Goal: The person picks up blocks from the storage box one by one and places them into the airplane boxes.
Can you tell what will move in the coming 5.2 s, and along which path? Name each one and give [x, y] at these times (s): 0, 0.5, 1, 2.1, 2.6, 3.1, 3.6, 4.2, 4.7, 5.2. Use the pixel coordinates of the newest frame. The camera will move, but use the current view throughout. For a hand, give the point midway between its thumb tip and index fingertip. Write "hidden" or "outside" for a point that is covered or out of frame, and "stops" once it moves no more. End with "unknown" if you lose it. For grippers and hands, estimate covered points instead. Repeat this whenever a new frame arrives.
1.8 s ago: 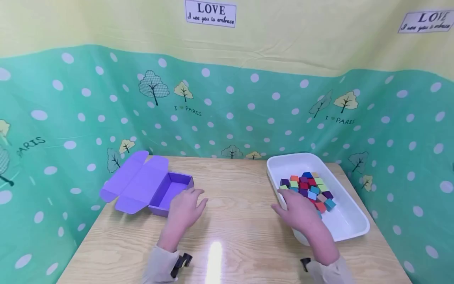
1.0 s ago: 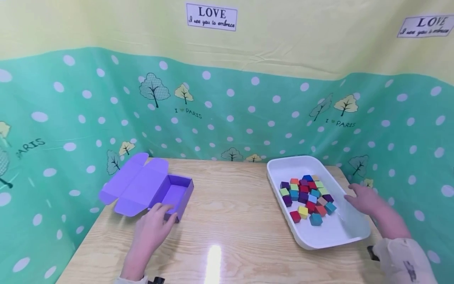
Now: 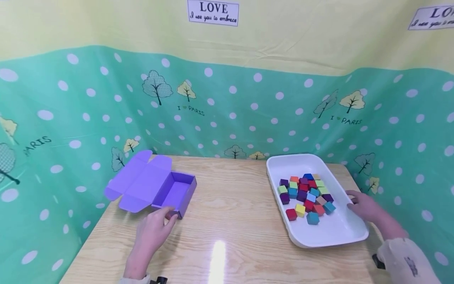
white plastic storage tray: [316, 200] [302, 199] [288, 197] [261, 200] [256, 201] [252, 202] stops
dark purple block: [284, 183] [273, 181] [262, 180] [244, 180] [238, 181] [234, 182] [234, 182] [234, 182] [234, 182] [235, 178]
orange block: [294, 180] [284, 179] [273, 178] [255, 179] [251, 180] [246, 181] stops
magenta-purple block: [304, 181] [293, 181] [282, 180] [263, 182] [258, 183] [254, 184] stops
light green block: [293, 185] [282, 184] [271, 184] [251, 184] [246, 185] [241, 186] stops
dark blue block: [308, 177] [298, 176] [288, 177] [270, 179] [266, 180] [261, 180] stops
left hand: [172, 214] [172, 211] [172, 210] [176, 209] [181, 207] [183, 207] [184, 207] [198, 183] [224, 179] [236, 184]
right hand: [347, 200] [334, 201] [320, 203] [296, 207] [289, 209] [286, 208] stops

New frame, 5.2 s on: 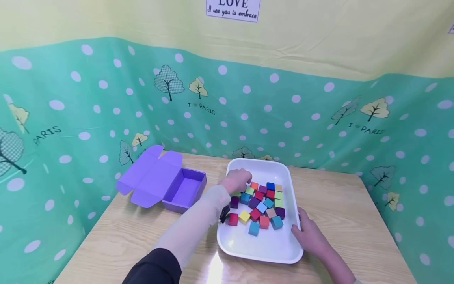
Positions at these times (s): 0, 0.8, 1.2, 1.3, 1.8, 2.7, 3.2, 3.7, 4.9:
purple cardboard airplane box: [172, 184] [172, 184] [172, 184] [172, 184] [172, 184] [181, 184] [182, 184] [182, 184] [181, 189]
dark purple block: [243, 182] [244, 176] [214, 170] [207, 173] [199, 177] [209, 182] [208, 182] [208, 182] [209, 188]
left hand: [245, 188] [239, 179] [207, 174] [202, 176] [196, 178] [206, 185] [199, 186] [201, 190] [200, 194]

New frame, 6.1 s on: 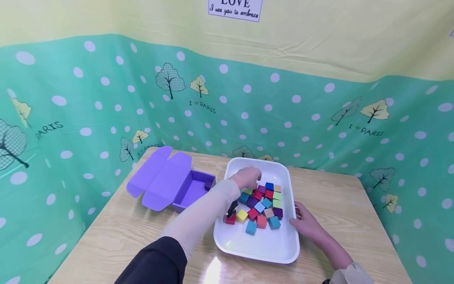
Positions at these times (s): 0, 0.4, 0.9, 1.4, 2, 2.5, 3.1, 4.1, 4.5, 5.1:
orange block: hidden hidden [254, 169] [218, 164] [201, 177] [202, 180] stops
left hand: [256, 185] [253, 189] [250, 175] [212, 168] [196, 180] [198, 182] [195, 183] [196, 183] [207, 180] [262, 188]

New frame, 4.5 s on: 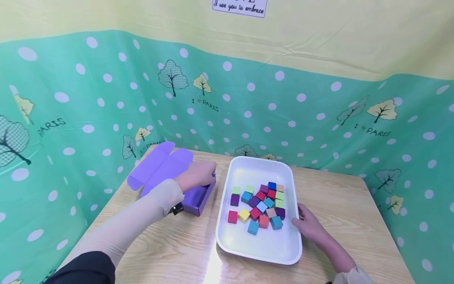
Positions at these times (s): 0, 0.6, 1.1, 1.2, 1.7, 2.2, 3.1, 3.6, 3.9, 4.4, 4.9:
magenta-purple block: [264, 189] hidden hidden hidden [267, 181] [233, 167] [196, 172] [196, 176] stops
left hand: [210, 179] [264, 188] [268, 191] [268, 191] [264, 186] [229, 173] [192, 174] [191, 177] [191, 176] [193, 177] [189, 175]

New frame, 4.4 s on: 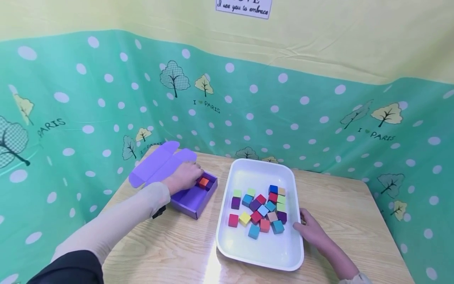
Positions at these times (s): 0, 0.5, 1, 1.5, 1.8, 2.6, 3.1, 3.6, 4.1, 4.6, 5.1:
light green block: [250, 192] [250, 192] [250, 192] [250, 192] [250, 192] [250, 192] [250, 185] [250, 177] [250, 169] [207, 176] [206, 187]
left hand: [194, 179] [190, 177] [193, 174] [191, 176] [191, 175] [236, 180] [255, 192] [258, 192] [251, 172] [207, 179] [204, 191]

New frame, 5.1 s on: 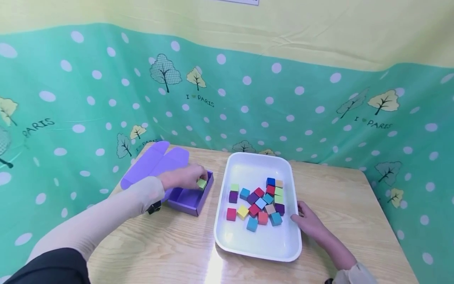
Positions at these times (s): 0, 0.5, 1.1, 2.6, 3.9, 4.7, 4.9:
dark blue block: [270, 181] [270, 181] [270, 181] [270, 181] [272, 181] [271, 173] [264, 171]
left hand: [200, 187] [201, 188] [201, 187] [189, 203] [272, 179] [270, 179] [264, 175]

